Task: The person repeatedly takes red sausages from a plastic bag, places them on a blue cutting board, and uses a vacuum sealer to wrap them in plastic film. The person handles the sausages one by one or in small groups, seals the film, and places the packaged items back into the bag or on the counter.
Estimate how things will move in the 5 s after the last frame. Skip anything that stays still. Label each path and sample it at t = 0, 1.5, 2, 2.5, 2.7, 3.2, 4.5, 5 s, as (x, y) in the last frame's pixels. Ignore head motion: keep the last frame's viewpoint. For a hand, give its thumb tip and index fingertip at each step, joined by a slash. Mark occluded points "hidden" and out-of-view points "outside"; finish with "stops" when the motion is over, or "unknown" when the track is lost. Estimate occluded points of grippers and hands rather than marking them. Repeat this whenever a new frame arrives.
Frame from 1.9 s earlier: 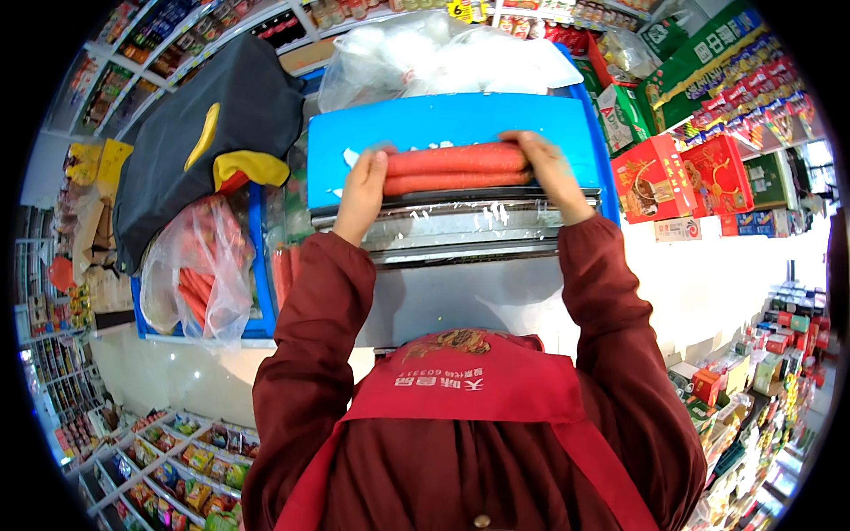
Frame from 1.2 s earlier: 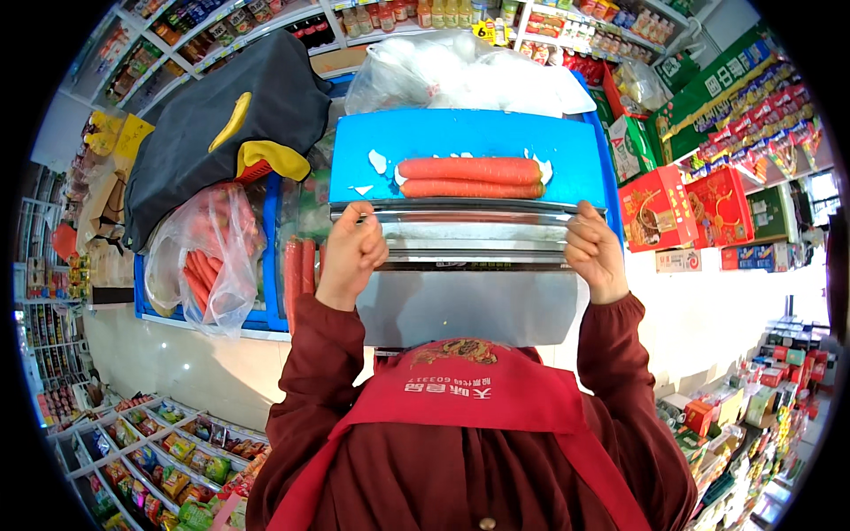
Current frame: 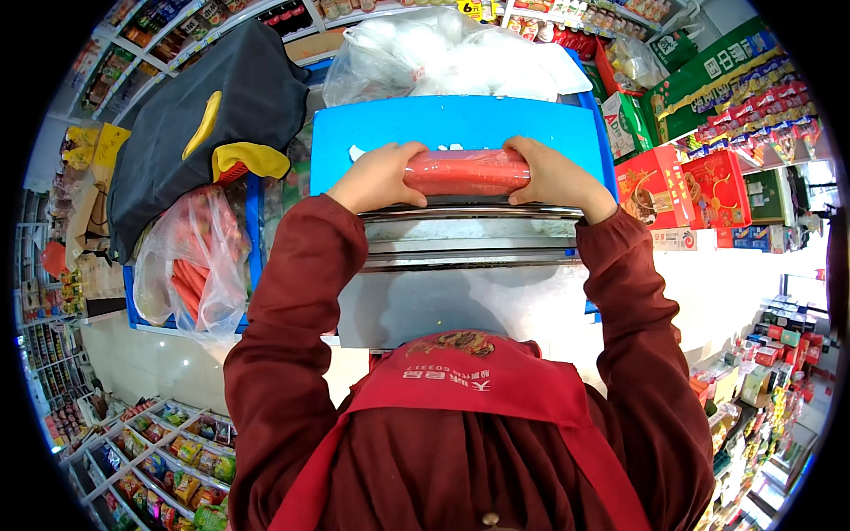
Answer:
pair of carrots wrapped together: (466, 173) (454, 286) (459, 294) (459, 288) (459, 278) (466, 278) (465, 285) (467, 313)
small blue film cutter slider: (570, 252) (570, 252) (570, 252) (570, 252) (570, 252) (559, 247) (334, 257) (334, 257)
left hand: (418, 200)/(425, 154) (464, 291)/(474, 267) (463, 307)/(479, 272) (466, 308)/(479, 261) (463, 293)/(479, 259) (463, 291)/(476, 258) (456, 318)/(452, 260) (452, 351)/(450, 293)
right hand: (511, 197)/(502, 149) (468, 259)/(448, 235) (470, 261)/(457, 228) (506, 299)/(489, 262) (507, 296)/(489, 253) (567, 249)/(568, 243) (556, 271)/(563, 244) (490, 243)/(508, 274)

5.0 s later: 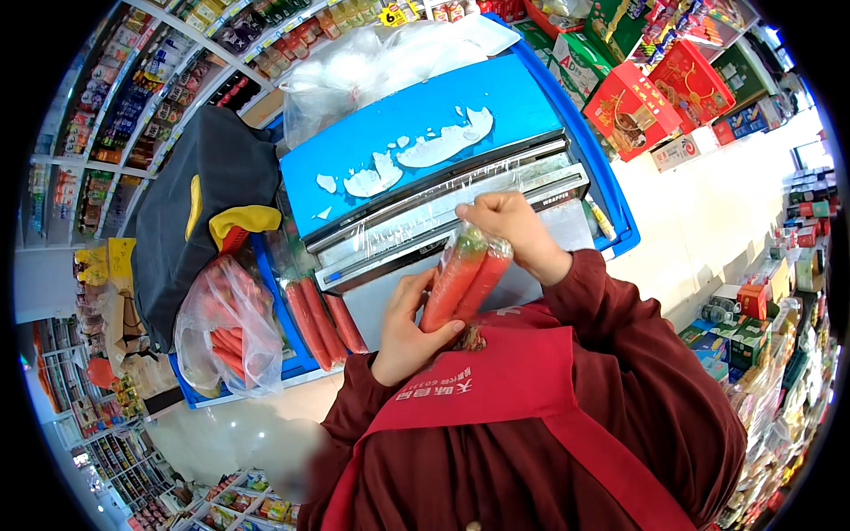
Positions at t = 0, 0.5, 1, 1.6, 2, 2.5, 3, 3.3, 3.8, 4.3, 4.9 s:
pair of carrots wrapped together: (462, 283) (441, 294) (419, 256) (401, 264) (414, 266) (432, 264) (434, 260) (385, 297) (317, 310) (330, 297) (323, 305)
clear plastic bag of carrots: (228, 328) (228, 328) (228, 328) (228, 328) (228, 328) (228, 328) (228, 328) (228, 328) (228, 328) (250, 322) (249, 314)
left hand: (461, 325)/(439, 270) (435, 319)/(438, 266) (397, 295)/(314, 264) (443, 272)/(355, 232) (462, 277)/(382, 223) (466, 286)/(401, 231) (467, 289)/(422, 247) (425, 325)/(375, 291) (275, 396)/(262, 392) (229, 349)/(223, 347) (245, 337)/(241, 344)
right hand: (457, 210)/(486, 232) (493, 240)/(461, 267) (494, 276)/(457, 258) (443, 234)/(440, 206) (379, 246)/(400, 223) (390, 222)/(412, 230) (412, 277)/(394, 240) (374, 339)/(345, 292) (328, 361)/(320, 357) (356, 336)/(339, 340) (234, 319)/(235, 312)

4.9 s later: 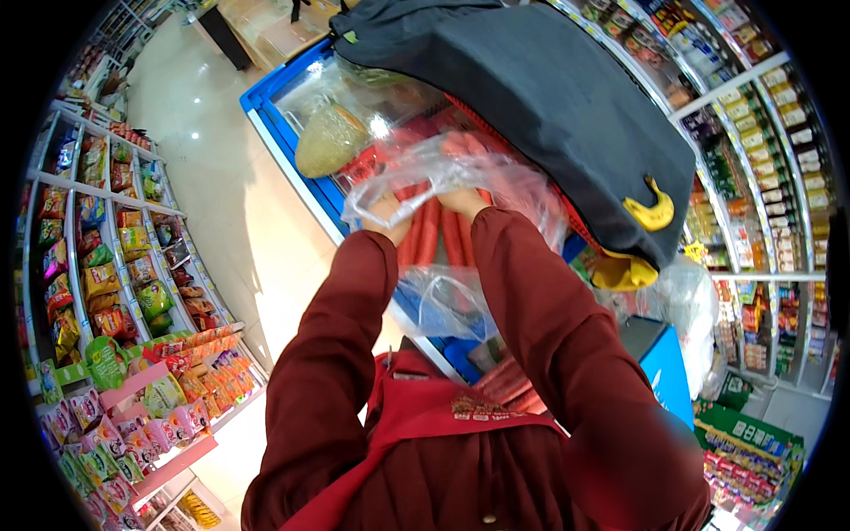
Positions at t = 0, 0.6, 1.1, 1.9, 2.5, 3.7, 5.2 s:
long orange-red carrot: hidden hidden (482, 263) (616, 478) (623, 432) (656, 414) (667, 410)
long orange-red carrot: hidden hidden hidden hidden hidden (616, 341) (642, 397)
orange-red carrot with green top: hidden hidden (445, 244) (488, 247) (413, 247) hidden (479, 296)
clear plastic bag of carrots: (454, 219) (456, 221) (467, 231) stops
left hand: (409, 206)/(389, 195) (422, 225)/(408, 197) (464, 272)/(457, 236) (485, 265)/(479, 254) (433, 238)/(408, 215) (655, 331)/(650, 327) (653, 367)/(653, 364)
right hand: (430, 185)/(434, 180) (422, 175)/(415, 171) (462, 260)/(461, 237) (666, 435)/(649, 443) (618, 456)/(635, 444) (683, 437)/(671, 442) (670, 419)/(673, 414)

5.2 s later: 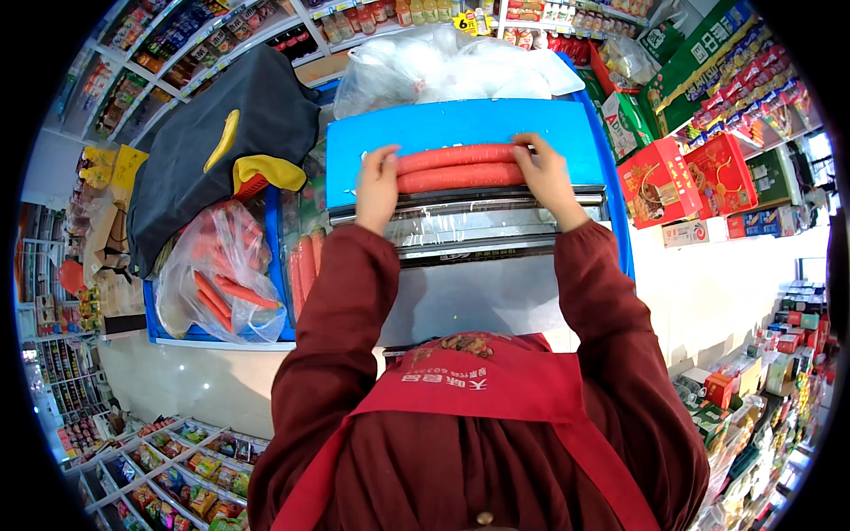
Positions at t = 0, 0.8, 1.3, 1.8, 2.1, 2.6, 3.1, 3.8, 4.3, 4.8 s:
long orange-red carrot: (458, 157) (454, 159) (455, 164) (458, 162) (459, 158) (466, 271) (457, 265) (467, 287) (461, 285) (464, 262)
long orange-red carrot: (460, 178) (458, 179) (458, 186) (460, 184) (460, 180) (467, 289) (459, 284) (467, 306) (467, 293) (467, 270)
left hand: (390, 159)/(395, 155) (349, 227)/(345, 227) (371, 149)/(380, 146) (435, 200)/(423, 156) (432, 194)/(418, 153) (443, 299)/(431, 265) (479, 283)/(488, 254) (476, 309)/(490, 277) (483, 297)/(493, 271) (488, 272)/(501, 249)
right hand: (524, 148)/(524, 140) (585, 197)/(592, 200) (520, 126)/(509, 119) (494, 198)/(500, 146) (495, 190)/(501, 137) (505, 292)/(511, 252) (500, 296)/(509, 254) (481, 253)/(460, 224) (503, 305)/(504, 282) (512, 288)/(515, 261)

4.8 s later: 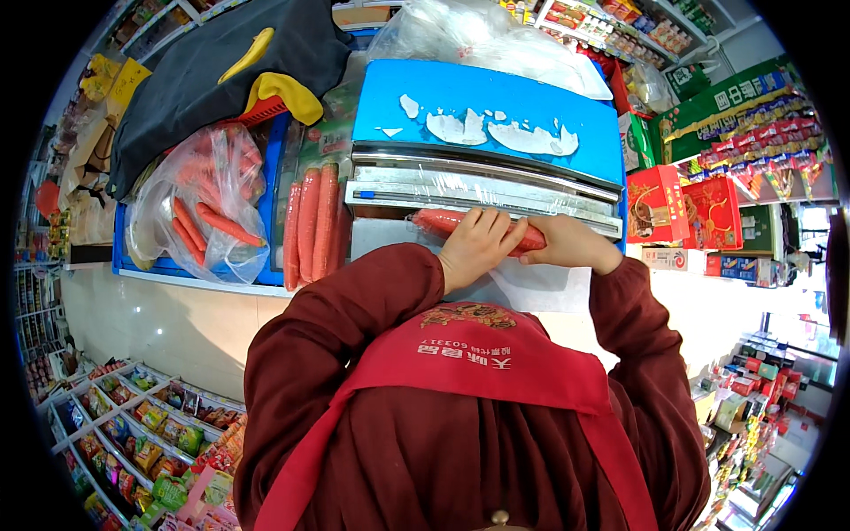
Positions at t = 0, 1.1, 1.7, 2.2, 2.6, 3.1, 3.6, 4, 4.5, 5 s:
long orange-red carrot: (478, 227) (498, 214) (528, 228) (519, 241) (527, 203) (510, 233) (541, 251) (548, 261) (518, 262) (506, 265)
long orange-red carrot: (478, 236) (498, 236) (529, 256) (513, 264) (505, 209) (480, 228) (511, 244) (522, 239) (494, 256) (486, 256)
left hand: (502, 241)/(521, 220) (490, 236)/(516, 205) (490, 258)/(518, 210) (493, 260)/(541, 231) (500, 234)/(543, 218) (500, 201)/(487, 153) (532, 225)/(515, 157) (542, 240)/(542, 203) (529, 199)/(527, 151) (510, 235)/(509, 213)
right hand: (525, 261)/(530, 236) (624, 214)/(631, 230) (587, 192)/(583, 221) (554, 229)/(516, 240) (533, 289)/(502, 236) (525, 253)/(515, 225) (504, 167)/(533, 159) (514, 120)/(534, 134) (486, 194)/(475, 196) (504, 234)/(482, 230)

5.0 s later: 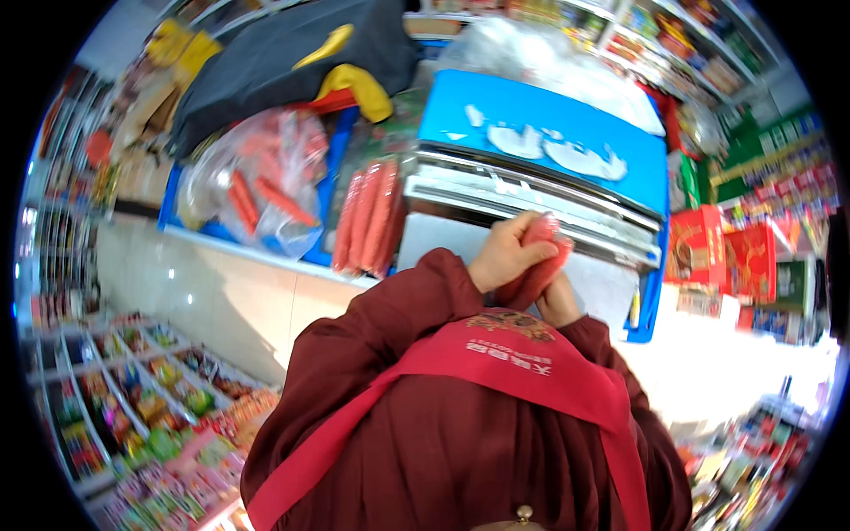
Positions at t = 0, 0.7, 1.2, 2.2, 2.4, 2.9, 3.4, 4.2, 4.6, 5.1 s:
long orange-red carrot: (543, 272) (334, 224) (304, 226) (316, 188) stops
long orange-red carrot: (526, 262) (333, 248) (309, 228) (312, 188) stops
orange-red carrot with green top: (286, 202) (286, 202) (286, 202) (286, 202) (286, 202) (277, 218) (235, 203) (215, 209) (239, 205) (255, 204)
thick orange-red carrot: hidden hidden hidden (219, 185) (219, 185) (219, 185) (219, 185) (269, 188) (276, 172) (298, 163)
left hand: (551, 245)/(551, 226) (342, 265)/(344, 245) (383, 259)/(371, 269) (274, 183)/(276, 195) (280, 182)/(277, 191) (286, 186)/(277, 197) (259, 182)/(258, 180) (236, 161)/(242, 156) (266, 213)/(261, 188) (268, 200)/(292, 209)
right hand: (545, 248)/(525, 242) (412, 177)/(419, 168) (370, 189)/(369, 164) (316, 242)/(314, 238) (317, 244)/(316, 240) (314, 251)/(313, 249) (307, 250)/(307, 246) (251, 220)/(262, 203) (263, 218)/(278, 195) (287, 209)/(298, 184)

